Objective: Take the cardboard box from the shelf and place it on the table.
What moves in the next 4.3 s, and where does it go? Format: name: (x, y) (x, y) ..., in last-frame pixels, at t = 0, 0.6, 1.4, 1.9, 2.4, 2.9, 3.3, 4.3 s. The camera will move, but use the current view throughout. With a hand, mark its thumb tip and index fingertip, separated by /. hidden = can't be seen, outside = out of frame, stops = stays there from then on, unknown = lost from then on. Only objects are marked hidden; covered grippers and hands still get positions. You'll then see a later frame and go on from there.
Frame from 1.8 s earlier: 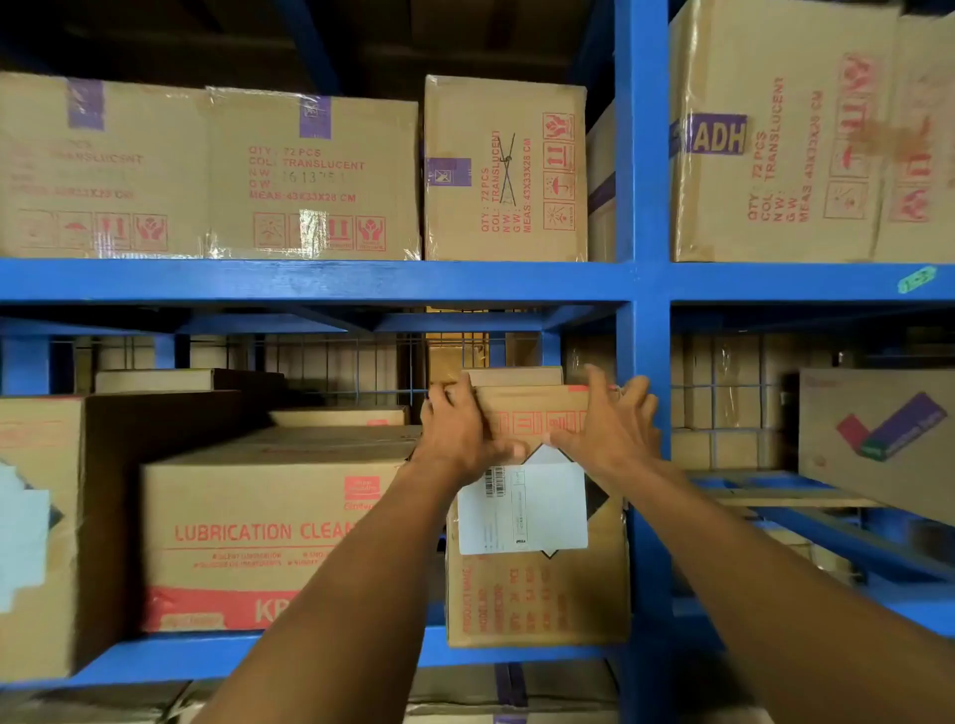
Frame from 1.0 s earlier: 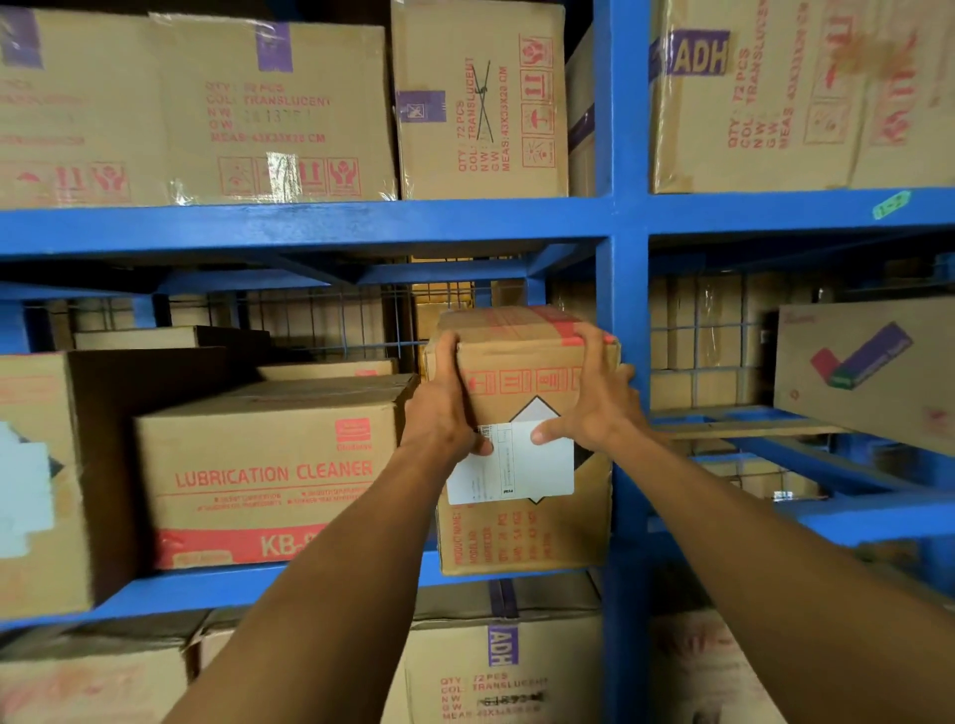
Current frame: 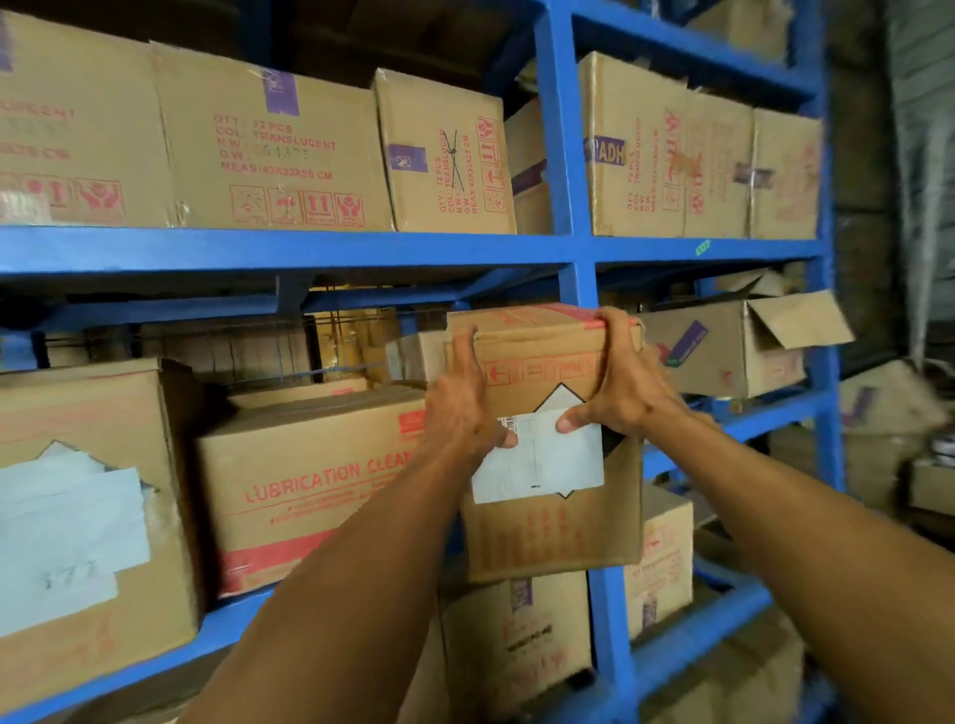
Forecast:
cardboard box with red print, white label and creased top: (549, 445) (685, 493) hidden hidden hidden hidden hidden hidden
left hand: (518, 437)/(471, 328) (633, 494)/(565, 351) outside unknown
right hand: (552, 432)/(589, 312) (680, 480)/(747, 323) unknown

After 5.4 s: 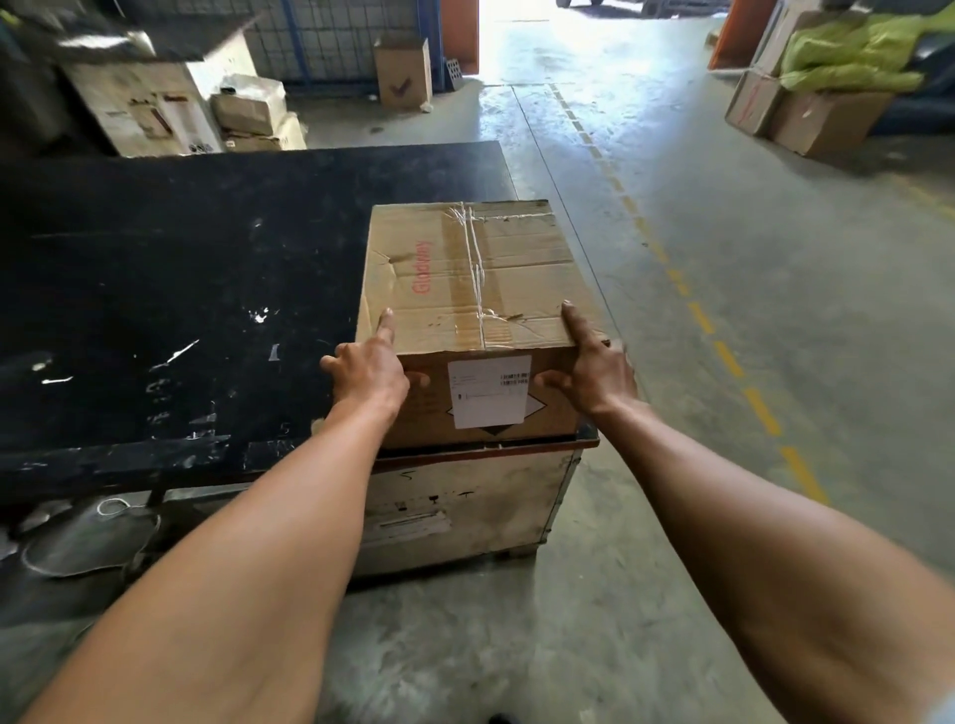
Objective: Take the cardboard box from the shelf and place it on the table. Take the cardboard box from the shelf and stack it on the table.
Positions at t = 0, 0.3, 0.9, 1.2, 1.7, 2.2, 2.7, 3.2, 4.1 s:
cardboard box with red print, white label and creased top: (475, 325) (466, 331) (392, 321) (392, 321) hidden hidden hidden hidden hidden
left hand: (410, 369)/(381, 308) (406, 364)/(379, 296) outside outside unknown
right hand: (537, 373)/(571, 301) (534, 372)/(561, 288) outside/(65, 123) outside unknown

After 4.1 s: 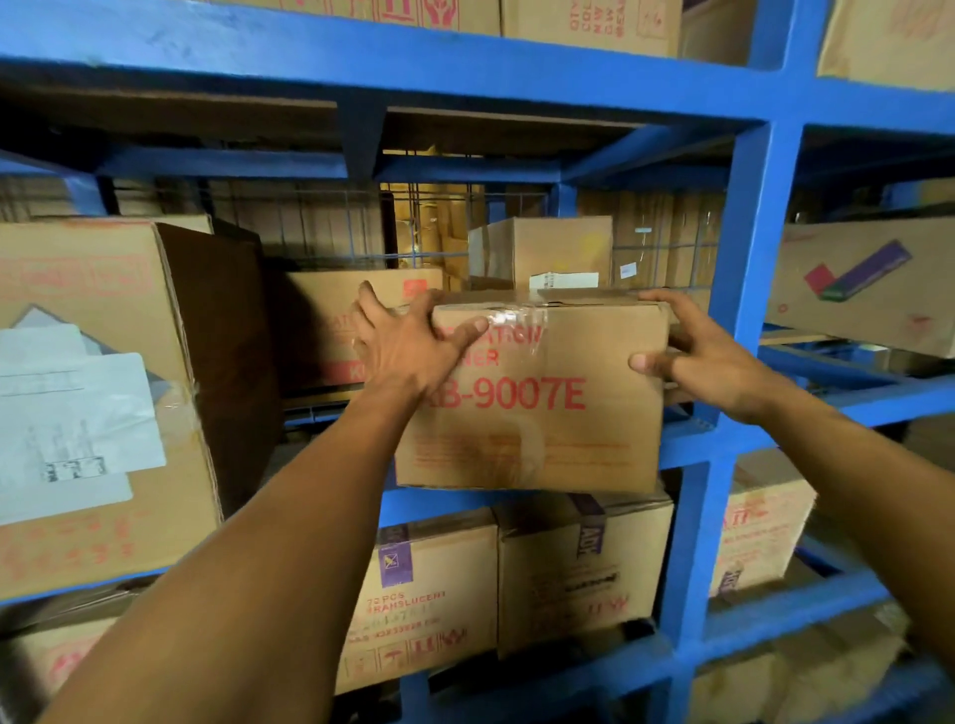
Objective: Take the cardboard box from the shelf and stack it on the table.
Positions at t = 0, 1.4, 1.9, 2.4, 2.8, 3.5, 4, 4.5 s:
KB-9007E lubrication cleaner cardboard box: (530, 391) (561, 402) (524, 398) (567, 387) (540, 395) (570, 397) (553, 429) outside
left hand: (481, 320)/(440, 293) (484, 305)/(502, 254) (449, 349)/(452, 305) (438, 338)/(450, 297) (481, 292)/(502, 235) (507, 373)/(479, 303) (493, 415)/(463, 323) (568, 668)/(569, 418)
right hand: (637, 361)/(639, 300) (500, 371)/(563, 301) (625, 364)/(641, 311) (693, 355)/(718, 308) (492, 392)/(544, 309) (649, 365)/(687, 315) (592, 432)/(713, 328) unknown

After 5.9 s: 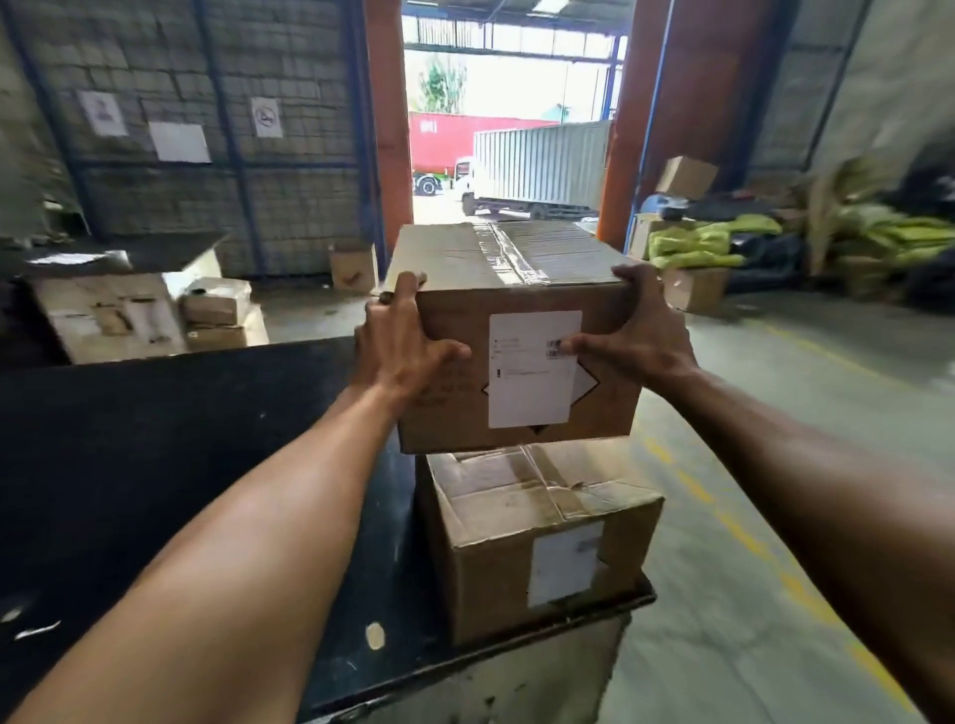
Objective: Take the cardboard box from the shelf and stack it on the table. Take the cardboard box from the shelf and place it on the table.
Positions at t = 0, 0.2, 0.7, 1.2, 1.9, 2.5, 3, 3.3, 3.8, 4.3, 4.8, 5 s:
KB-9007E lubrication cleaner cardboard box: (515, 343) (543, 365) (536, 396) (543, 407) stops
left hand: (476, 350)/(421, 281) (521, 380)/(463, 311) (548, 422)/(483, 354) (552, 446)/(488, 372) (471, 386)/(416, 360) outside unknown
right hand: (553, 339)/(610, 273) (598, 366)/(648, 301) (623, 403)/(650, 341) (629, 426)/(665, 355) (626, 349)/(634, 303) outside unknown

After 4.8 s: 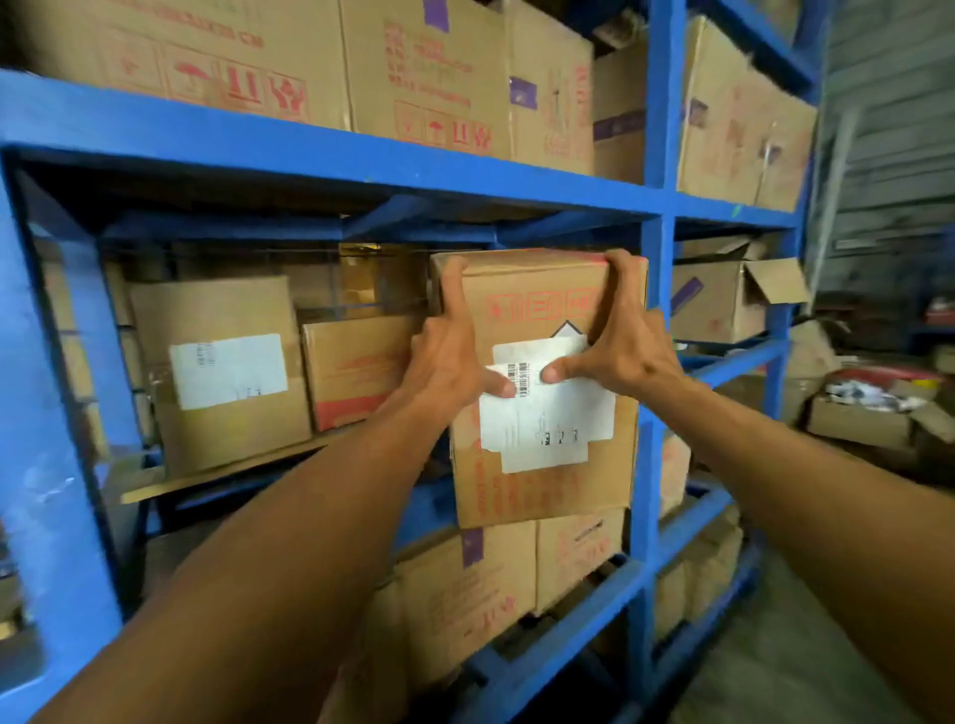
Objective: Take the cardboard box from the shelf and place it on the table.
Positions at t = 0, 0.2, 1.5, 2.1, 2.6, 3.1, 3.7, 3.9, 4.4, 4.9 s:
cardboard box with overlapping white labels: (545, 391) (698, 399) outside hidden outside outside outside hidden outside outside
left hand: (523, 394)/(461, 260) (675, 396)/(619, 265) unknown
right hand: (533, 377)/(604, 259) (697, 381)/(796, 259) unknown

